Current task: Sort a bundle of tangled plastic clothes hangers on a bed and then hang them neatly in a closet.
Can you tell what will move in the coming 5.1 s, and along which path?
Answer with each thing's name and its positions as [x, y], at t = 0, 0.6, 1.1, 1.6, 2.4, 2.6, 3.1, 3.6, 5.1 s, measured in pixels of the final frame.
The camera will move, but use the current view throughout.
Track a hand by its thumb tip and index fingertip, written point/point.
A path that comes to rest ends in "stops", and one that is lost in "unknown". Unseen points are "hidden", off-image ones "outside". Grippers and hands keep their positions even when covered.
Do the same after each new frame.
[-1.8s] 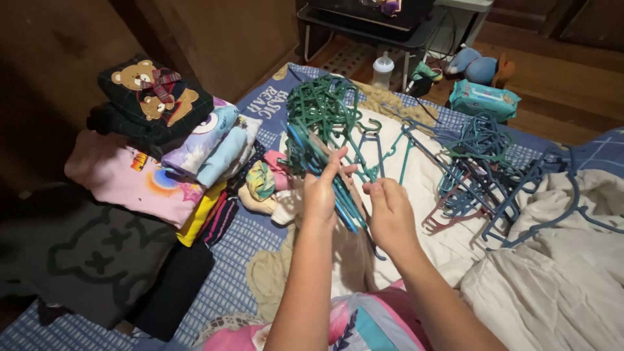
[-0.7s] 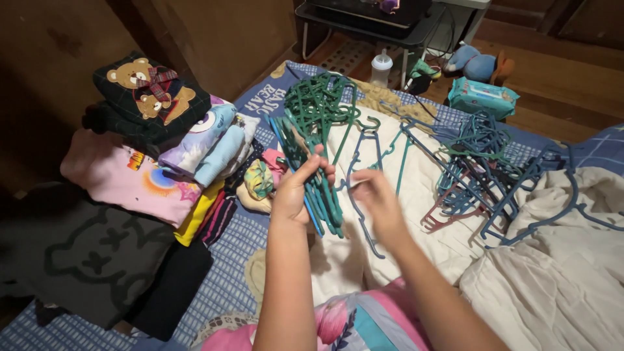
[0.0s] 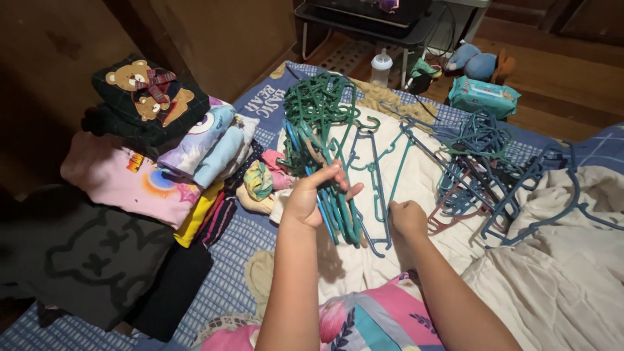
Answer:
bundle of teal and blue hangers: [324, 183] [328, 184] [331, 183] [336, 176] [338, 164] [339, 165] [344, 169] [336, 174] [321, 165]
teal plastic hanger: [388, 180] [404, 176] [432, 181] [359, 162] hidden hidden hidden hidden hidden
light green plastic hanger: hidden hidden hidden hidden [453, 135] [429, 138] [373, 163] [424, 171] hidden
left hand: [336, 167]/[337, 167] [342, 167]/[345, 168] [342, 165]/[347, 163] [354, 167]/[357, 154] [351, 152]/[353, 140] [355, 154]/[356, 144] [361, 161]/[363, 149] [339, 154]/[353, 150] [332, 155]/[334, 146]
right hand: [393, 202]/[398, 211] [416, 202]/[423, 205] [489, 182]/[483, 184] [387, 176]/[374, 193] [442, 147]/[437, 149] [428, 164]/[422, 159] [400, 193]/[391, 184] [469, 127]/[459, 129] [429, 188]/[428, 183]

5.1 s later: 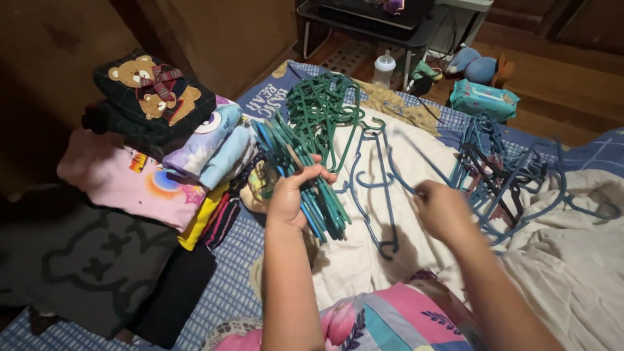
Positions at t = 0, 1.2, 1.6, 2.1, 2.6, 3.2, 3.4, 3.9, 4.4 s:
bundle of teal and blue hangers: [304, 177] [319, 178] [329, 185] [328, 186] [329, 191] [330, 193] [328, 191] [329, 192] [337, 186]
dark blue plastic hanger: [421, 175] [420, 188] [420, 188] [420, 188] [420, 188] [420, 188] [420, 188] [420, 188] hidden
dark blue plastic hanger: [528, 193] [533, 188] [443, 190] [415, 186] [414, 198] [414, 198] [414, 198] [414, 198] hidden
thin turquoise hanger with purple clip: hidden hidden hidden [452, 163] [446, 155] [429, 139] [434, 138] [527, 122] [418, 120]
left hand: [315, 167]/[318, 157] [331, 171]/[333, 160] [343, 177]/[345, 160] [343, 178]/[344, 164] [344, 183]/[345, 168] [345, 183]/[349, 169] [346, 184]/[348, 171] [349, 185]/[353, 172] [358, 179]/[357, 163]
right hand: [415, 199]/[415, 194] [496, 210]/[543, 217] [444, 188]/[449, 164] [394, 213]/[398, 193] [440, 170]/[443, 169] [436, 154]/[436, 140] [459, 147]/[443, 140] [545, 119]/[535, 111] [446, 147]/[437, 129]

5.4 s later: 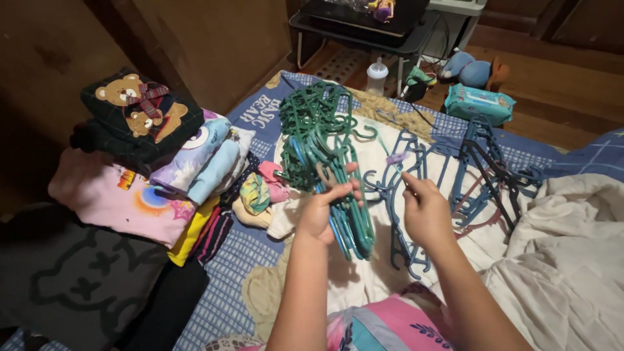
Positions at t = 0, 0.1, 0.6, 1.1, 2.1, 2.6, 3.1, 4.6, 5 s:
bundle of teal and blue hangers: [336, 192] [342, 196] [352, 194] stops
thin turquoise hanger with purple clip: [398, 161] [388, 162] [373, 177] [375, 181] [376, 182] [378, 182] [381, 185] [371, 183] [376, 190]
black plastic hanger: [495, 180] [495, 180] [495, 180] [503, 174] [458, 179] [451, 191] [426, 205] [390, 195] [393, 214]
mauve plastic hanger: [478, 205] [478, 205] [478, 205] [478, 205] [458, 205] [459, 203] [478, 203] [478, 203] [461, 198]
left hand: [349, 187]/[354, 166] [358, 189]/[361, 169] [362, 189]/[372, 184] [363, 191]/[365, 166] [366, 191]/[368, 167] [367, 191]/[369, 168] [371, 194]/[374, 173] [360, 187]/[369, 187] [364, 187]/[367, 171]
right hand: [406, 193]/[401, 174] [396, 195]/[392, 177] [452, 168]/[449, 163] [502, 196]/[516, 199] [460, 201]/[458, 200] [457, 199]/[453, 199] [419, 195]/[426, 184] [388, 214]/[383, 192] [439, 200]/[448, 217]

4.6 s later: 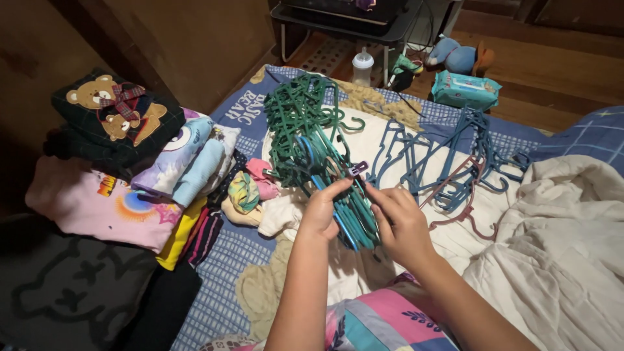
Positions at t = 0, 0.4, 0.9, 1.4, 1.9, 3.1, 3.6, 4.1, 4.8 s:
bundle of teal and blue hangers: [338, 190] [341, 193] [346, 192] [360, 199] [362, 202] [358, 197] [363, 196] [356, 194] [325, 186]
thin turquoise hanger with purple clip: [357, 177] [361, 184] [383, 197] [390, 199] [386, 202] [381, 198] [385, 198] [378, 195] [345, 185]
black plastic hanger: [366, 190] [373, 208] [379, 209] hidden hidden hidden hidden hidden hidden
mauve plastic hanger: [454, 195] [449, 188] [481, 203] [401, 182] [395, 207] [391, 206] [394, 205] [387, 201] [357, 196]
bunch of dark blue hangers: [471, 158] [471, 158] [471, 158] [471, 158] [471, 158] [470, 166] [477, 167] [472, 164] [406, 184]
left hand: [346, 182]/[356, 181] [350, 182]/[353, 166] [369, 196]/[370, 176] [374, 189]/[380, 182] [373, 189]/[387, 185] [364, 185]/[379, 174] [368, 182]/[384, 169] [361, 180]/[376, 167] [325, 173]/[341, 156]
right hand: [374, 208]/[369, 186] [428, 191]/[437, 207] [478, 191]/[489, 202] [398, 186]/[393, 180] [411, 175]/[404, 162] [476, 186]/[482, 201] [483, 185]/[486, 192] [473, 177]/[471, 178] [370, 216]/[394, 211]

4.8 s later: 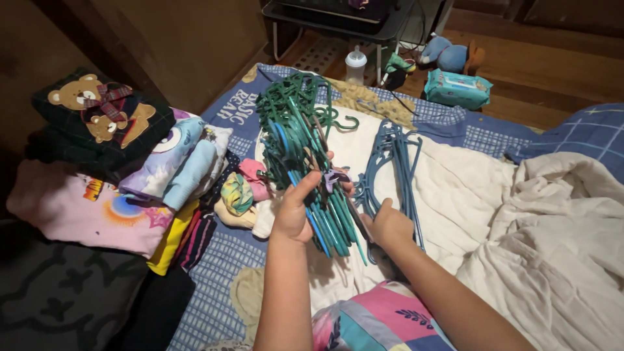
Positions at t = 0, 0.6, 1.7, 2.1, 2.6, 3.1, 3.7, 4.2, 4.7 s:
bunch of dark blue hangers: [395, 183] [400, 178] [407, 180] [406, 177] [403, 175] [402, 176] [399, 171] [393, 166] [403, 178]
left hand: [315, 173]/[331, 156] [310, 176]/[325, 159] [314, 174]/[327, 164] [318, 175]/[334, 176] [319, 175]/[335, 176] [321, 176]/[338, 178] [322, 175]/[338, 175] stops
right hand: [361, 215]/[386, 210] [388, 197]/[394, 195] [402, 206]/[416, 212] [398, 191]/[407, 199] [401, 187]/[409, 191] [396, 205]/[405, 205] [393, 190]/[403, 192] [368, 184]/[374, 179] [392, 203]/[398, 199]

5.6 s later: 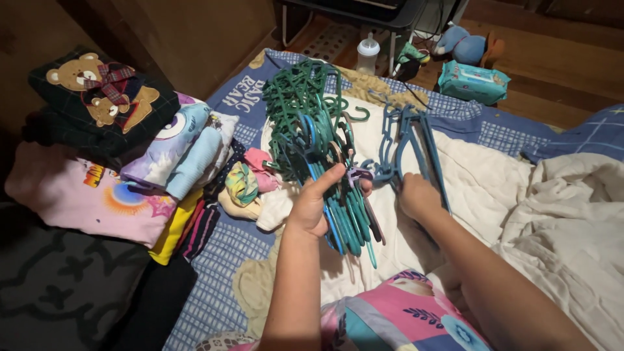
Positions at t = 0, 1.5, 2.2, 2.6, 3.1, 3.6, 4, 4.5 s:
bundle of teal and blue hangers: [333, 182] [387, 161] [382, 108] [378, 103] outside outside outside outside
thin turquoise hanger with purple clip: [356, 183] [415, 154] [402, 95] [419, 29] outside outside outside hidden
mauve plastic hanger: [365, 196] [439, 175] [416, 105] hidden hidden hidden hidden hidden
bunch of dark blue hangers: [411, 166] [459, 150] [444, 101] [403, 82] outside outside outside outside
left hand: [339, 167]/[351, 161] [332, 137]/[414, 120] [347, 69]/[390, 63] [343, 93]/[367, 82] outside outside outside unknown
right hand: [399, 184]/[407, 184] [427, 121]/[412, 129] [412, 74]/[398, 80] [395, 82]/[385, 94] outside outside outside outside

